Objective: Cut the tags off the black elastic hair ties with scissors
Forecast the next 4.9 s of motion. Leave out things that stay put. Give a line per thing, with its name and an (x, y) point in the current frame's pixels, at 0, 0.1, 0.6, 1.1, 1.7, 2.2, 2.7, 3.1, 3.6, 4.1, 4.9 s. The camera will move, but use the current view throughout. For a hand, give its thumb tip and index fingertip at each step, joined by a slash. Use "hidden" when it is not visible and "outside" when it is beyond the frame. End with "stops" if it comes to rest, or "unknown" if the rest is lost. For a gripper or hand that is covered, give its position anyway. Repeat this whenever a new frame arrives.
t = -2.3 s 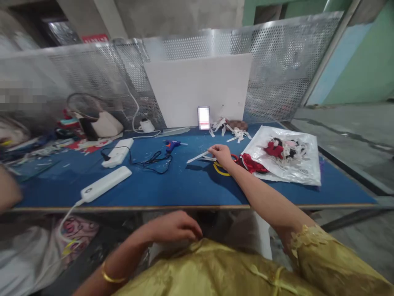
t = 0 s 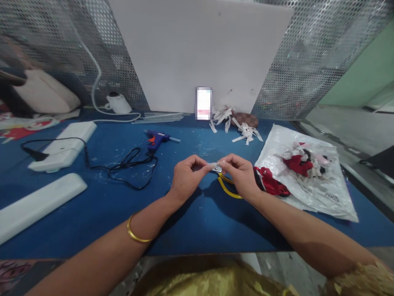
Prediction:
left hand: (213, 166)/(207, 169) (213, 166)/(207, 166) (215, 168)/(214, 169) (211, 168)/(212, 169) (214, 169)/(217, 168) (212, 170)/(217, 171) (211, 167)/(218, 169) (219, 174)/(210, 166) (212, 167)/(207, 169) (214, 168)/(211, 169) (215, 168)/(215, 168)
right hand: (220, 163)/(220, 166) (220, 163)/(220, 165) (220, 162)/(220, 164) (212, 173)/(215, 174) (214, 170)/(218, 171) (214, 170)/(218, 167) (217, 166)/(218, 167) (220, 164)/(221, 167) (220, 164)/(221, 166) (220, 163)/(222, 166) (223, 160)/(224, 163)

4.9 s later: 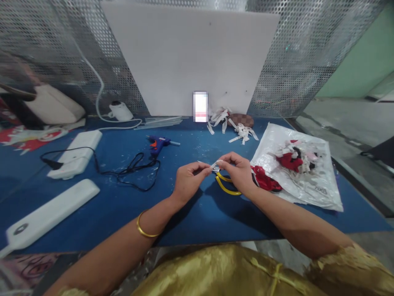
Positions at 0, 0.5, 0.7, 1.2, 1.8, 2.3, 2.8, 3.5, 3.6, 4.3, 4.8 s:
white ribbon strip: (214, 165) (215, 159) (218, 158) (213, 166) (214, 165) (215, 165) (209, 165) (212, 161) (213, 161) (215, 164) (215, 165)
left hand: (211, 169)/(211, 169) (212, 160)/(212, 161) (212, 159)/(213, 160) (209, 166)/(211, 166) (211, 165)/(215, 165) (212, 165)/(216, 166) (213, 167)/(210, 164) (210, 162)/(207, 160) (211, 163)/(210, 161) (212, 165)/(215, 165) (212, 167)/(216, 165)
right hand: (218, 162)/(219, 164) (219, 161)/(220, 164) (222, 156)/(223, 159) (212, 168)/(213, 168) (214, 166)/(216, 165) (215, 164)/(214, 163) (218, 161)/(218, 162) (218, 161)/(218, 161) (218, 161)/(219, 161) (215, 162)/(215, 164) (215, 167)/(215, 166)

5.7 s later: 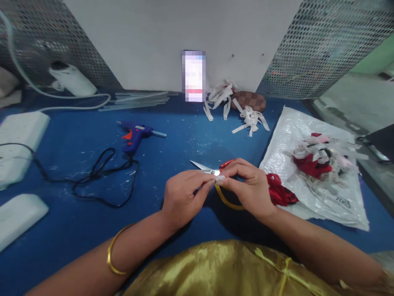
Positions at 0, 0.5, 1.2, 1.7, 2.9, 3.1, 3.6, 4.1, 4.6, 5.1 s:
white ribbon strip: (219, 178) (217, 175) (217, 173) (216, 174) (216, 180) (218, 181) (222, 189) (201, 183) (204, 187) (207, 195)
left hand: (213, 182)/(219, 180) (213, 177)/(214, 178) (211, 177)/(213, 177) (210, 176)/(216, 181) (214, 180)/(220, 180) (216, 185)/(221, 181) (220, 198)/(224, 196) (199, 188)/(202, 189) (203, 189)/(202, 190) (211, 199)/(202, 208)
right hand: (217, 178)/(220, 181) (220, 175)/(223, 177) (222, 173)/(224, 175) (222, 171)/(225, 173) (217, 180)/(218, 184) (220, 180)/(219, 185) (221, 188)/(218, 183) (202, 185)/(203, 180) (203, 190)/(209, 187) (205, 200)/(213, 197)

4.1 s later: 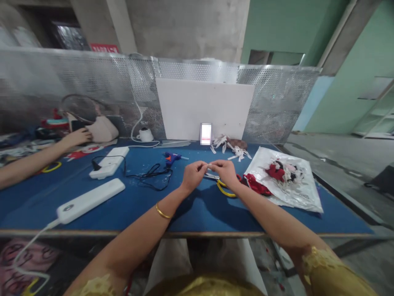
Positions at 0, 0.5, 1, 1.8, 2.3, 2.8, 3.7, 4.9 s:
left hand: (208, 165)/(209, 171) (209, 170)/(208, 175) (213, 169)/(208, 179) (211, 170)/(204, 178) (211, 169)/(206, 178) stops
right hand: (209, 165)/(209, 168) (209, 169)/(212, 173) (210, 169)/(214, 172) (209, 171)/(210, 175) (208, 170)/(211, 174) (208, 171)/(212, 174) stops

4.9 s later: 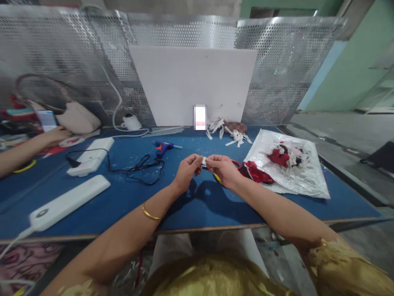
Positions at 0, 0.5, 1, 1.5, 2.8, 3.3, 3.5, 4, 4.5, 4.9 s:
white ribbon strip: (204, 161) (204, 159) (207, 158) (204, 156) (202, 161) (184, 145) (156, 125) (198, 153) (201, 160) (198, 158)
scissors with yellow and red handles: (219, 174) (219, 174) (219, 174) (219, 174) (219, 174) (216, 171) (217, 171) (212, 143) stops
left hand: (203, 156)/(201, 166) (204, 157)/(203, 161) (204, 157)/(203, 158) (199, 153)/(198, 157) (203, 158)/(201, 158) (178, 142)/(176, 141) (157, 127)/(153, 124) (200, 152)/(199, 150) (210, 162)/(209, 159) (210, 163)/(208, 157)
right hand: (204, 160)/(209, 165) (205, 160)/(208, 163) (207, 154)/(209, 154) (202, 162)/(205, 151) (203, 163)/(204, 162) (226, 177)/(222, 167) (225, 176)/(216, 164) (214, 154)/(214, 145) (213, 163)/(216, 154) (213, 162)/(214, 152)

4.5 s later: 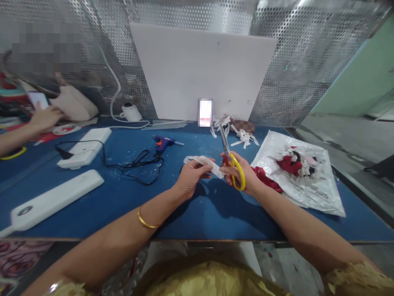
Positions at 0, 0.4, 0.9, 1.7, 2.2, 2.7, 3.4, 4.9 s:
white ribbon strip: (206, 163) (202, 161) (186, 146) (189, 146) (190, 146) (191, 147) (193, 148) (195, 150)
scissors with yellow and red handles: (230, 160) (228, 159) (221, 169) (222, 168) (223, 168) (222, 168) (224, 169) (218, 171)
left hand: (216, 167)/(215, 162) (216, 168)/(214, 161) (197, 149)/(194, 143) (199, 152)/(197, 144) (198, 152)/(197, 145) (200, 154)/(199, 145) (201, 155)/(200, 146) (206, 159)/(205, 148)
right hand: (219, 169)/(223, 157) (220, 168)/(221, 155) (221, 179)/(219, 169) (220, 179)/(219, 168) (220, 178)/(220, 163) (219, 179)/(219, 167) (219, 179)/(223, 175) (217, 180)/(219, 177)

